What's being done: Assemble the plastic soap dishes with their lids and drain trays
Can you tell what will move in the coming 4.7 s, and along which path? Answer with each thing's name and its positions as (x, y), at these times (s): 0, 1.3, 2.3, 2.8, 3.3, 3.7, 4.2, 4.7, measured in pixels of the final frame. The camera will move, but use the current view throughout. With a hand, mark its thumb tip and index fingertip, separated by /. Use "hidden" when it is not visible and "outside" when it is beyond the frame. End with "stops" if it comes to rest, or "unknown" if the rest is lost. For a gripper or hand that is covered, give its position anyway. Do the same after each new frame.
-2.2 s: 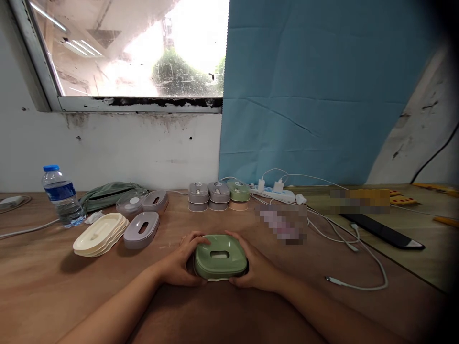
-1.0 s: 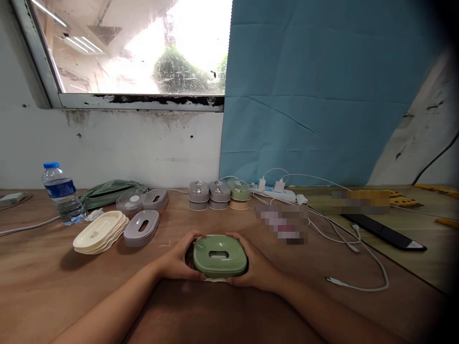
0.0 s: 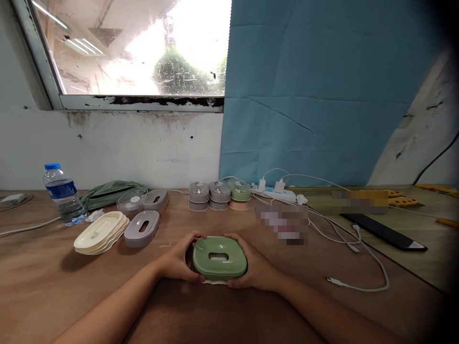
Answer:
clear lid with sticker: (132, 201) (132, 201) (132, 201) (133, 197) (134, 193) (135, 191) (194, 219) (214, 253)
left hand: (202, 284)/(206, 239) (200, 284)/(206, 241) (202, 256)/(205, 235) (136, 203)/(139, 193) unknown
right hand: (231, 286)/(226, 237) (234, 290)/(226, 237) (235, 293)/(223, 242) (235, 293)/(223, 242) (235, 293)/(223, 241) (236, 292)/(224, 241) (233, 285)/(233, 228) (232, 275)/(230, 235)

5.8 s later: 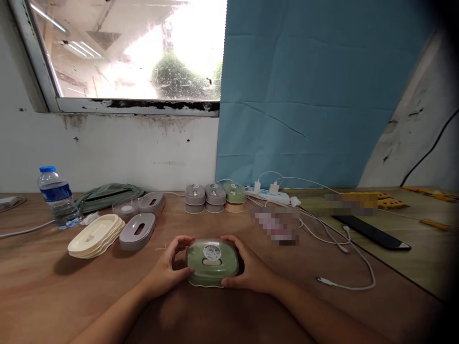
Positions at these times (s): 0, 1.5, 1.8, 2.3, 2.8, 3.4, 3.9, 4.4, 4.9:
green slotted soap dish: (212, 265) (212, 264) (208, 258) (182, 238) (173, 225) (173, 206) (173, 201) stops
clear lid with sticker: (212, 257) (212, 257) (207, 250) (181, 231) (173, 218) (173, 201) (173, 197) stops
gray slotted soap dish: (151, 201) (151, 201) (151, 201) (151, 201) (155, 199) (154, 199) (153, 199) (145, 186) (190, 226)
pink slotted soap dish: hidden hidden hidden hidden hidden hidden hidden (159, 188) (203, 242)
left hand: (192, 269)/(193, 241) (194, 270)/(194, 243) (183, 251)/(185, 240) (162, 214)/(163, 202) (163, 208)/(157, 199) (160, 208)/(154, 199) (161, 205)/(153, 200) (156, 198)/(148, 193) (186, 250)/(185, 239)
right hand: (225, 287)/(223, 239) (227, 292)/(219, 242) (221, 285)/(217, 240) (190, 261)/(187, 230) (178, 242)/(170, 227) (168, 226)/(167, 206) (166, 220)/(170, 200) (199, 260)/(185, 238) (228, 265)/(227, 234)

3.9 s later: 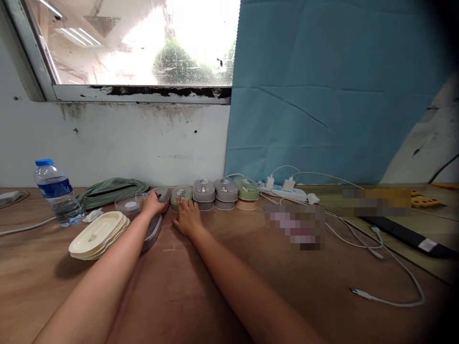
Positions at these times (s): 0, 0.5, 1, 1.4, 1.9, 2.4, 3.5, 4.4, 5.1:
gray slotted soap dish: (159, 196) (150, 182) (215, 239) (240, 276) (218, 247) (234, 263) (264, 256) (246, 274) (244, 274)
pink slotted soap dish: hidden (165, 183) (219, 247) (231, 291) (230, 268) (230, 280) (141, 218) (142, 224) (142, 224)
cream drain tray: (97, 232) (97, 232) (97, 232) (97, 232) (97, 232) (97, 232) (97, 232) (105, 225) (105, 226)
left hand: (168, 202)/(158, 196) (162, 194)/(154, 189) (200, 257)/(199, 244) (205, 295)/(215, 278) (201, 267)/(201, 257) (205, 279)/(206, 261) (152, 224)/(126, 215) (117, 229)/(108, 229) (109, 229)/(100, 226)
right hand: (173, 218)/(177, 196) (213, 266)/(197, 241) (248, 274)/(246, 238) (249, 295)/(243, 232) (248, 296)/(241, 235) (246, 298)/(243, 225) (266, 272)/(269, 248) (253, 290)/(257, 262) (251, 289)/(257, 262)

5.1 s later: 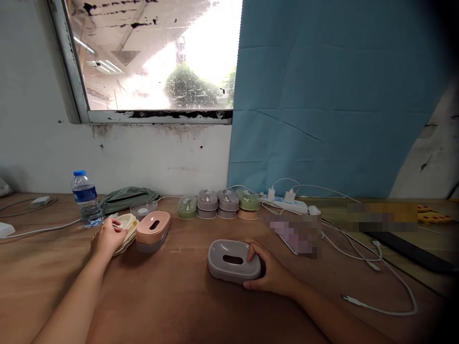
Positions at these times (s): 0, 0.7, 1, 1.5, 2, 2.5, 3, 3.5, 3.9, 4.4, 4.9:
gray slotted soap dish: (234, 261) (239, 248) (254, 230) (238, 248) (228, 269) (228, 270) (229, 269) (229, 270) (229, 270) (226, 278) (227, 281)
cream drain tray: (123, 226) (125, 204) (204, 231) (230, 276) (226, 291) (225, 291) (226, 289) (226, 290) (227, 290) (223, 303) (225, 303)
clear lid with sticker: (143, 209) (143, 209) (143, 209) (143, 209) (143, 209) (143, 209) (143, 209) (152, 206) (152, 203) (192, 212) (232, 261)
left hand: (126, 229)/(120, 226) (139, 214)/(127, 212) (198, 251)/(198, 252) (209, 270)/(205, 265) (214, 283)/(213, 250) (212, 276)/(212, 249) (140, 207)/(148, 201) (138, 213)/(148, 209) (142, 206)/(148, 198) (178, 231)/(166, 215) (205, 252)/(198, 235)
right hand: (246, 286)/(252, 262) (248, 269)/(257, 252) (263, 248)/(271, 242) (248, 272)/(240, 243) (244, 301)/(229, 250) (248, 306)/(233, 248) (249, 305)/(233, 247) (248, 305)/(233, 248) (249, 306)/(233, 248) (251, 315)/(233, 248) (247, 291)/(243, 238)

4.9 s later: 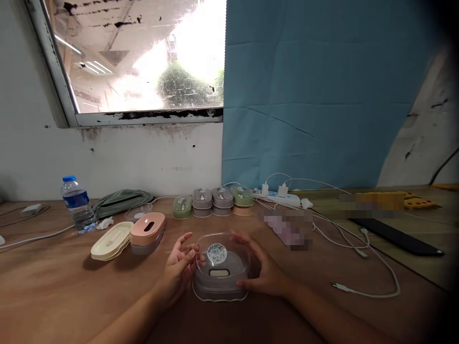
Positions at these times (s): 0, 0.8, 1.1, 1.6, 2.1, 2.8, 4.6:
gray slotted soap dish: (220, 277) (221, 277) (221, 277) (221, 275) (222, 276) (222, 277) (167, 203)
clear lid with sticker: (221, 258) (221, 268) (221, 268) (221, 268) (221, 268) (221, 269) (166, 197)
left hand: (198, 250)/(191, 234) (197, 255)/(194, 242) (201, 265)/(202, 247) (206, 295)/(206, 252) (206, 296)/(205, 251) (206, 297)/(205, 251) (160, 195)/(165, 199)
right hand: (240, 286)/(235, 235) (239, 289)/(230, 249) (241, 295)/(231, 251) (245, 305)/(231, 251) (247, 307)/(232, 252) (249, 310)/(234, 256) (237, 260)/(241, 242)

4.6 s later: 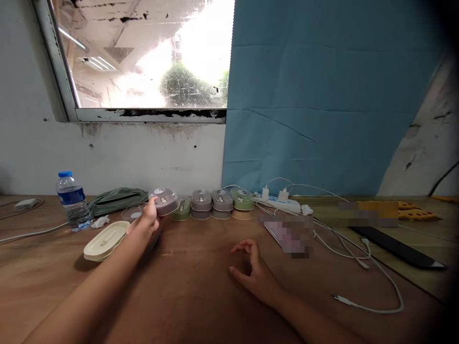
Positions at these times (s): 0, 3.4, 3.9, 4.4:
gray slotted soap dish: (164, 204) (180, 203) stops
pink slotted soap dish: (133, 227) (211, 276) stops
clear lid with sticker: (164, 198) (180, 196) stops
cream drain tray: (105, 240) (112, 235) (105, 229) (97, 222)
left hand: (158, 195)/(162, 199) (112, 246)/(97, 227) unknown
right hand: (235, 266)/(240, 247) (230, 310)/(217, 253) stops

